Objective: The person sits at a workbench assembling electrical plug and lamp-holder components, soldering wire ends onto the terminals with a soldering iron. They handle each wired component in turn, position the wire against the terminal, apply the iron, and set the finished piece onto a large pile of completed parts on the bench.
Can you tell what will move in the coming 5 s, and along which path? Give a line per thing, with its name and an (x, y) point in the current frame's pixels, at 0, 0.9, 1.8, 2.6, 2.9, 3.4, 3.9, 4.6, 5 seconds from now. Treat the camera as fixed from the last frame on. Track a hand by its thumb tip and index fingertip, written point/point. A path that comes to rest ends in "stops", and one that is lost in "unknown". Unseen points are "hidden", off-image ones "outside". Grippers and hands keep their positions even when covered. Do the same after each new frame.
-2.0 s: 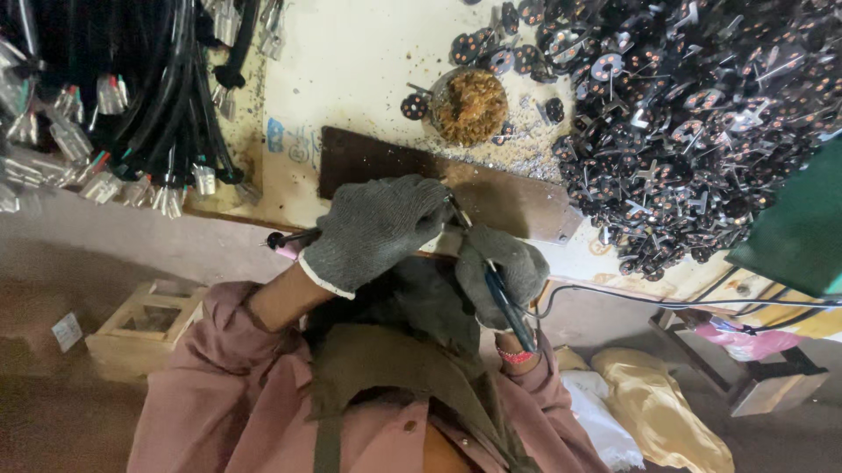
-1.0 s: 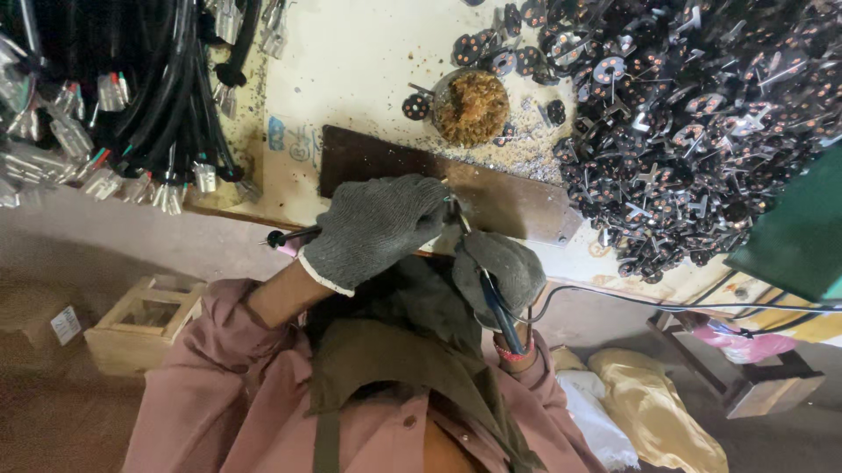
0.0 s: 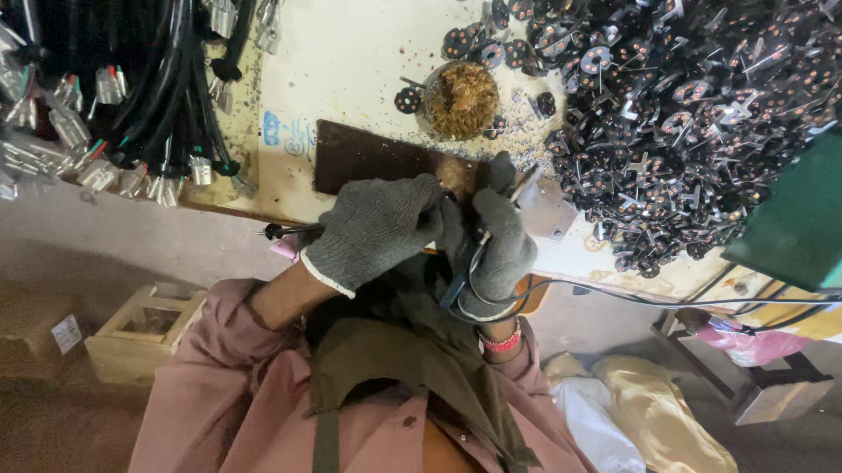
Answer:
soldering iron with blue handle: (479, 250) (502, 258) (503, 275) (509, 239) (512, 248) (520, 246) (523, 259) (489, 249) (487, 246)
black cable with colored wires and round terminal: (355, 221) (372, 225) (364, 236) (372, 223) (371, 221) (386, 227) (362, 141) (370, 223) (378, 221)
left hand: (438, 222)/(425, 203) (428, 226)/(422, 196) (426, 239)/(427, 230) (422, 212)/(422, 202) (428, 213)/(426, 204) (448, 224)/(447, 218) (425, 106)/(415, 103) (425, 222)/(442, 200) (439, 214)/(436, 192)
right hand: (452, 205)/(489, 197) (451, 229)/(496, 215) (446, 242)/(477, 223) (463, 220)/(502, 194) (455, 220)/(496, 197) (467, 231)/(512, 207) (526, 238)/(539, 212) (469, 224)/(483, 203) (452, 217)/(478, 199)

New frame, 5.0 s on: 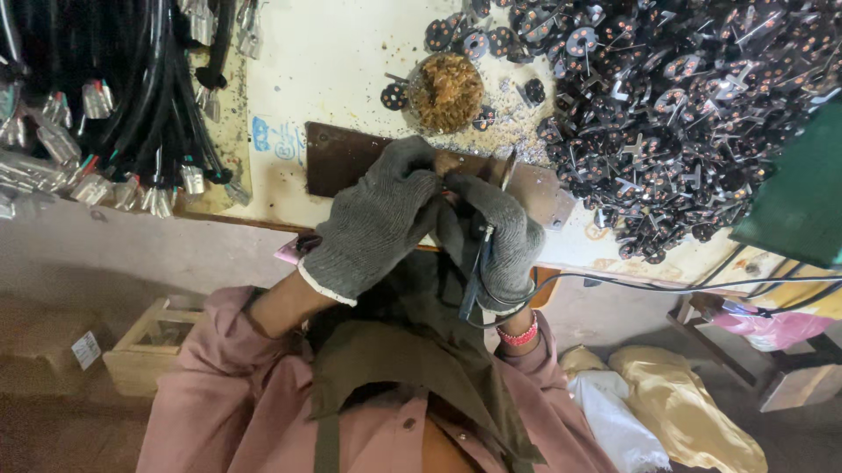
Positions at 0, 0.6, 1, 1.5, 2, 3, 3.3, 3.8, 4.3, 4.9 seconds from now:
soldering iron with blue handle: (485, 239) (525, 249) (488, 267) (479, 277) (486, 269) (490, 270) (489, 269) (486, 274) (553, 314) (521, 221)
black cable with colored wires and round terminal: (374, 219) (371, 221) (370, 219) (369, 227) (371, 220) (372, 226) (370, 222) (370, 225) (345, 216) (355, 211)
left hand: (434, 210)/(430, 188) (434, 200)/(426, 184) (438, 200)/(427, 188) (435, 218)/(430, 198) (436, 198)/(431, 187) (435, 203)/(430, 188) (434, 201)/(431, 188) (435, 204)/(426, 194) (401, 188)/(391, 182) (402, 180)/(391, 179)
right hand: (449, 211)/(473, 192) (482, 229)/(500, 207) (467, 253)/(479, 236) (448, 256)/(465, 239) (458, 252)/(470, 236) (461, 252)/(476, 236) (458, 252)/(475, 235) (459, 258)/(472, 241) (499, 256)/(514, 241) (493, 190)/(507, 172)

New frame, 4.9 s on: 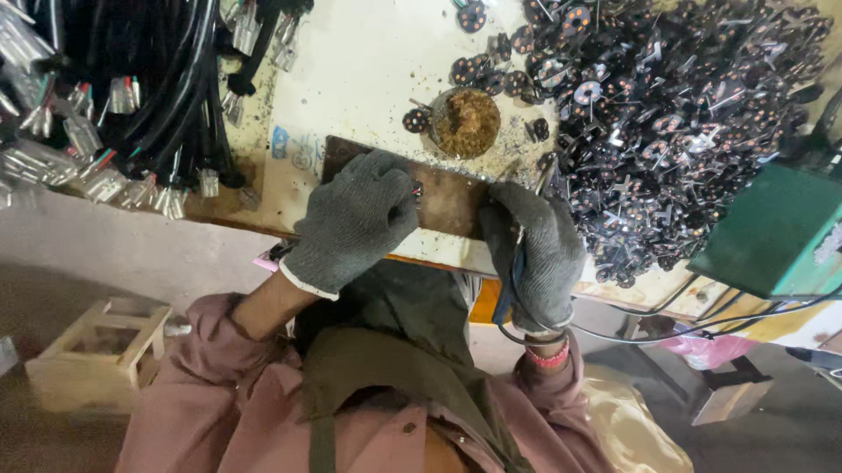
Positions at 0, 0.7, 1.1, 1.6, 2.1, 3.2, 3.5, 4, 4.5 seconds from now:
soldering iron with blue handle: (517, 246) (555, 327) (515, 268) (513, 257) (514, 253) (564, 281) (509, 260) (519, 287) (510, 265)
black cable with colored wires and round terminal: (349, 223) (341, 227) (362, 237) (340, 240) outside hidden hidden hidden hidden
black cable with colored wires: hidden hidden hidden hidden hidden (373, 258) (378, 247) (385, 260) (358, 244)
left hand: (406, 199)/(397, 198) (410, 210)/(406, 201) (437, 230)/(437, 210) (368, 251)/(378, 213) (303, 142)/(282, 135) (414, 253)/(411, 246) (407, 247)/(414, 227) (431, 267)/(444, 240) (422, 238)/(427, 225)
right hand: (492, 215)/(508, 200) (530, 288)/(537, 260) (495, 232)/(505, 226) (487, 222)/(513, 211) (492, 224)/(510, 210) (506, 241)/(504, 222) (465, 234)/(494, 223) (463, 247)/(507, 237) (447, 253)/(497, 221)

